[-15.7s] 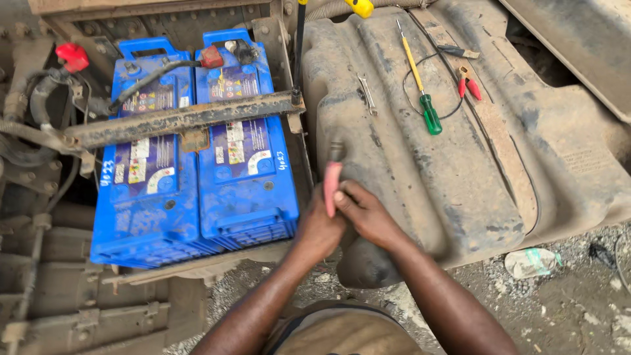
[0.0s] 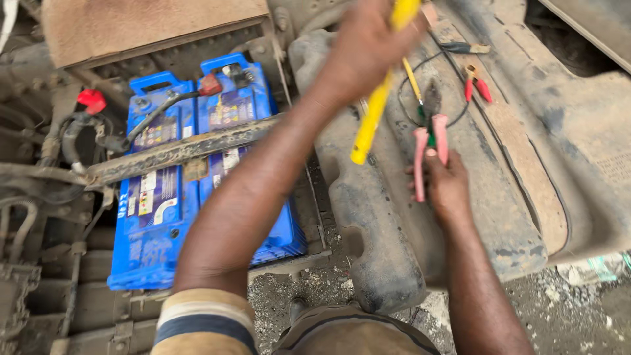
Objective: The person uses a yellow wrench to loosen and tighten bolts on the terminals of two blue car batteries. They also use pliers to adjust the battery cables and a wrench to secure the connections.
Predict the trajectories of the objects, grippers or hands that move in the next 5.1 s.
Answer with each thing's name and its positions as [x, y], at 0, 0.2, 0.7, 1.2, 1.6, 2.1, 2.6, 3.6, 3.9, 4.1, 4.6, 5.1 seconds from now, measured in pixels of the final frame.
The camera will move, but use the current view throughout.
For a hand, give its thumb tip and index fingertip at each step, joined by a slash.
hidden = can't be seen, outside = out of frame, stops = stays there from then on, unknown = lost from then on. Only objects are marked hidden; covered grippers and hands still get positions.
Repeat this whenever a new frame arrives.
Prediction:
yellow T-handle socket wrench: [380, 91] [418, 143] [394, 142] stops
pink-handled pliers: [431, 133] [475, 113] [449, 118] stops
short battery link cable with red cap: [158, 111] [158, 111] [158, 111] [187, 125] [172, 126] [186, 129] [185, 130] [209, 142] [213, 144] [211, 144] [195, 137] [205, 134]
left hand: [438, 39]/outside [450, 133]/[450, 95] [307, 155]/[298, 132] [140, 153]/[140, 151] [140, 127]/[143, 124] [184, 83]/[184, 79] [186, 82]/[182, 84] [192, 86]/[188, 91] [196, 96]/[195, 97] [202, 100]/[200, 104] [195, 108]/[190, 101] [178, 121]/[180, 118]
right hand: [432, 150]/[427, 149] [462, 145]/[469, 144] [500, 150]/[507, 139] [265, 165]/[258, 155] [182, 135]/[170, 109] [195, 139]/[198, 127] [186, 135]/[196, 124] [198, 105]/[210, 98] [199, 105]/[204, 96] [196, 105]/[197, 95] [203, 105]/[199, 100] [359, 145]/[355, 135]

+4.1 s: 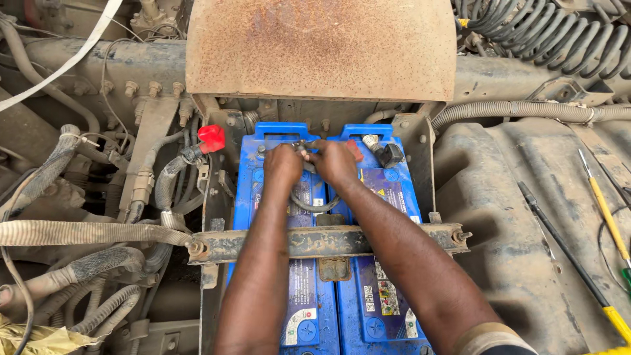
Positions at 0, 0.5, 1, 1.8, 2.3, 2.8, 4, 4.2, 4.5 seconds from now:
pink-handled pliers: outside outside outside outside outside outside hidden hidden [387, 152]
small silver spanner: [546, 244] [546, 244] [546, 244] [546, 244] [513, 214] hidden [280, 148] [281, 145] [280, 139]
short battery link cable with red cap: [314, 208] [308, 202] [301, 190] [290, 196] [290, 196] [290, 196] [290, 193] [294, 191] [303, 189]
left hand: [305, 149]/[297, 151] [299, 158]/[292, 148] [270, 166]/[270, 161] [452, 216]/[459, 210] [528, 266]/[520, 253] [484, 235]/[485, 226] [282, 161]/[265, 155] [286, 158]/[270, 150] [292, 154]/[263, 153]
right hand: [303, 156]/[305, 144] [326, 168]/[322, 160] [526, 277]/[517, 262] [546, 264]/[546, 248] [604, 312]/[628, 288] [607, 308]/[627, 293] unknown

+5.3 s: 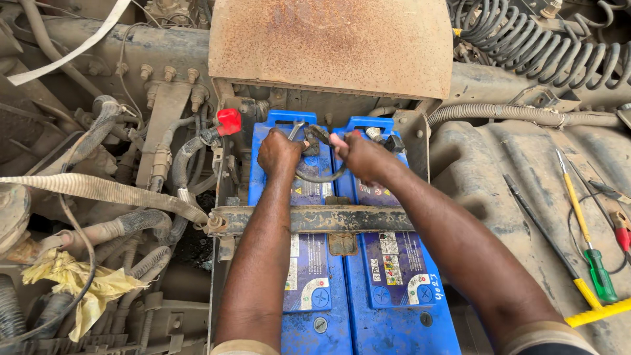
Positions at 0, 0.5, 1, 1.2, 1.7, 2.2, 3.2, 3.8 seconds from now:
pink-handled pliers: [335, 142] [335, 145] [380, 76] [344, 134] [342, 128] [344, 122] [341, 95] [341, 141]
small silver spanner: [294, 133] [298, 128] [298, 140] [300, 140] [304, 141] [297, 135] [300, 142] [299, 144]
left hand: [308, 144]/[283, 140] [296, 135]/[290, 138] [289, 145]/[288, 143] [288, 148]/[289, 144] [294, 147]/[295, 145] [288, 138]/[288, 139] [290, 144]/[291, 142] [287, 146]/[293, 143]
right hand: [338, 142]/[349, 144] [337, 155]/[343, 145] [368, 112]/[390, 87] [351, 134]/[362, 106] [349, 140]/[362, 120] [349, 146]/[361, 122] [350, 127]/[362, 99] [353, 154]/[359, 130]

